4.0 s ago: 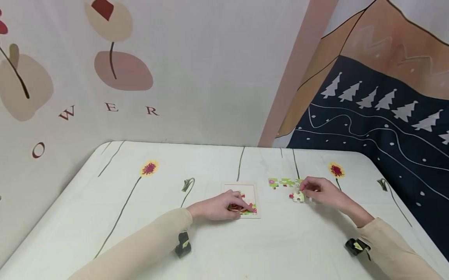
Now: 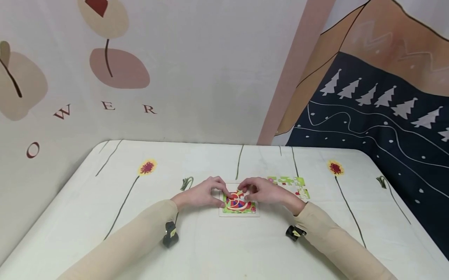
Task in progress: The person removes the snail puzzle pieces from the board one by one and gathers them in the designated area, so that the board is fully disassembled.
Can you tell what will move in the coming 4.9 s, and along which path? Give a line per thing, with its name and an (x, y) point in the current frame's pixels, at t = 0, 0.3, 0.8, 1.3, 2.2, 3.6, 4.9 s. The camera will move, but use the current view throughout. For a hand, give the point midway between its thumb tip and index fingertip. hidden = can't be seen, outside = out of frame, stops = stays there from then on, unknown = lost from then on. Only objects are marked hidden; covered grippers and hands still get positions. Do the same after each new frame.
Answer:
red and yellow striped center puzzle piece: (239, 196) (239, 196) (240, 195) (243, 196) (265, 198) (290, 194) (290, 194)
right hand: (235, 195) (235, 194) (235, 193) (240, 191) (260, 191) (284, 188) (285, 187)

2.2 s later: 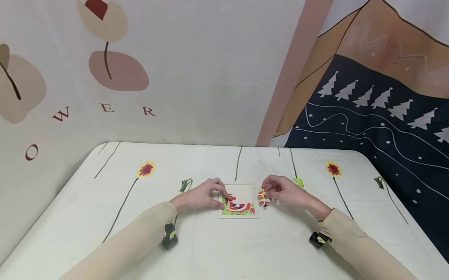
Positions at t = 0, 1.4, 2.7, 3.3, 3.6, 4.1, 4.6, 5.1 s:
red and yellow striped center puzzle piece: (264, 198) (289, 195) stops
right hand: (259, 192) (283, 189) (284, 188) (275, 188) (265, 189) (252, 193) (237, 197) (227, 194)

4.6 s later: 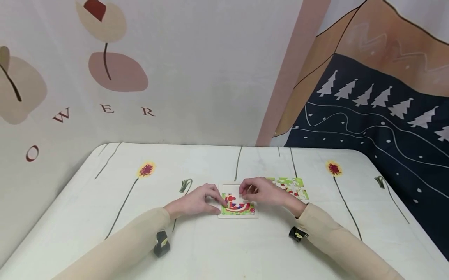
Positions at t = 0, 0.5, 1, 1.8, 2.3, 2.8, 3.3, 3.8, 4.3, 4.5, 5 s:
green puzzle piece with round red patch: (229, 198) (229, 198) (229, 198) (230, 198) (233, 196) (240, 196) (249, 195) (261, 192) (272, 192) (274, 192) (275, 193)
right hand: (236, 197) (226, 194) (225, 197) (225, 194) (229, 192) (236, 192) (246, 191) (258, 188) (266, 187) (268, 187) (272, 188)

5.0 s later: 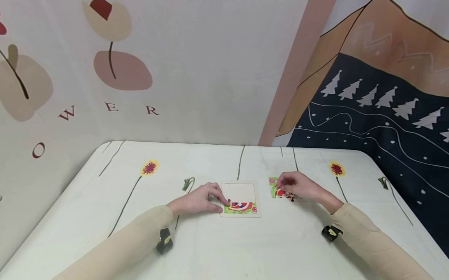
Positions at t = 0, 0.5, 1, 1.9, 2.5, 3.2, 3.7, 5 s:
green corner puzzle piece with red snail tail: (252, 208) (252, 208) (252, 208) (252, 208) (252, 208) (252, 208) (252, 206) (272, 204)
left hand: (220, 210) (220, 210) (220, 209) (223, 205) (232, 207) stops
right hand: (274, 188) (274, 189) (274, 189) (264, 194) (258, 200) (250, 202) (249, 201) (268, 198)

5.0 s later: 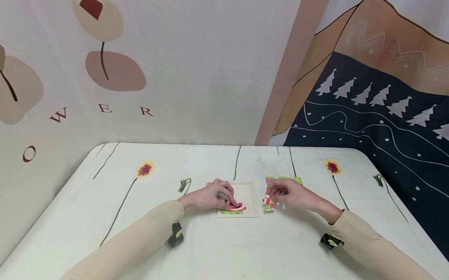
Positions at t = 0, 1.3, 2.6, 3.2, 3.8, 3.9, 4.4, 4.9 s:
green corner puzzle piece with red snail tail: (269, 204) (303, 202) (305, 205) stops
left hand: (228, 209) (228, 208) (227, 208) (223, 207) (219, 206) stops
right hand: (265, 198) (298, 195) (299, 198) (274, 194) (251, 198) (248, 198) (238, 202) (236, 206)

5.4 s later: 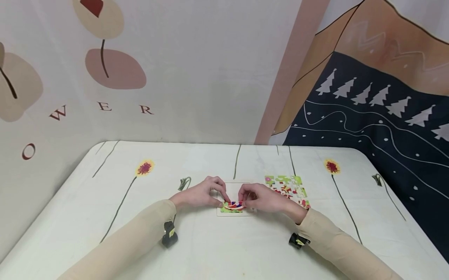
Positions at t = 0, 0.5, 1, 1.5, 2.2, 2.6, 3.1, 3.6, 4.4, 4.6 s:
puzzle piece with purple and red shell stripes: (236, 207) (243, 206) (261, 204) (277, 202) (290, 204) (291, 205) (291, 206) (291, 206) (290, 211) (290, 211)
right hand: (236, 204) (243, 202) (260, 201) (276, 197) (288, 200) (288, 201) (288, 202) (287, 201) (264, 200) (253, 199)

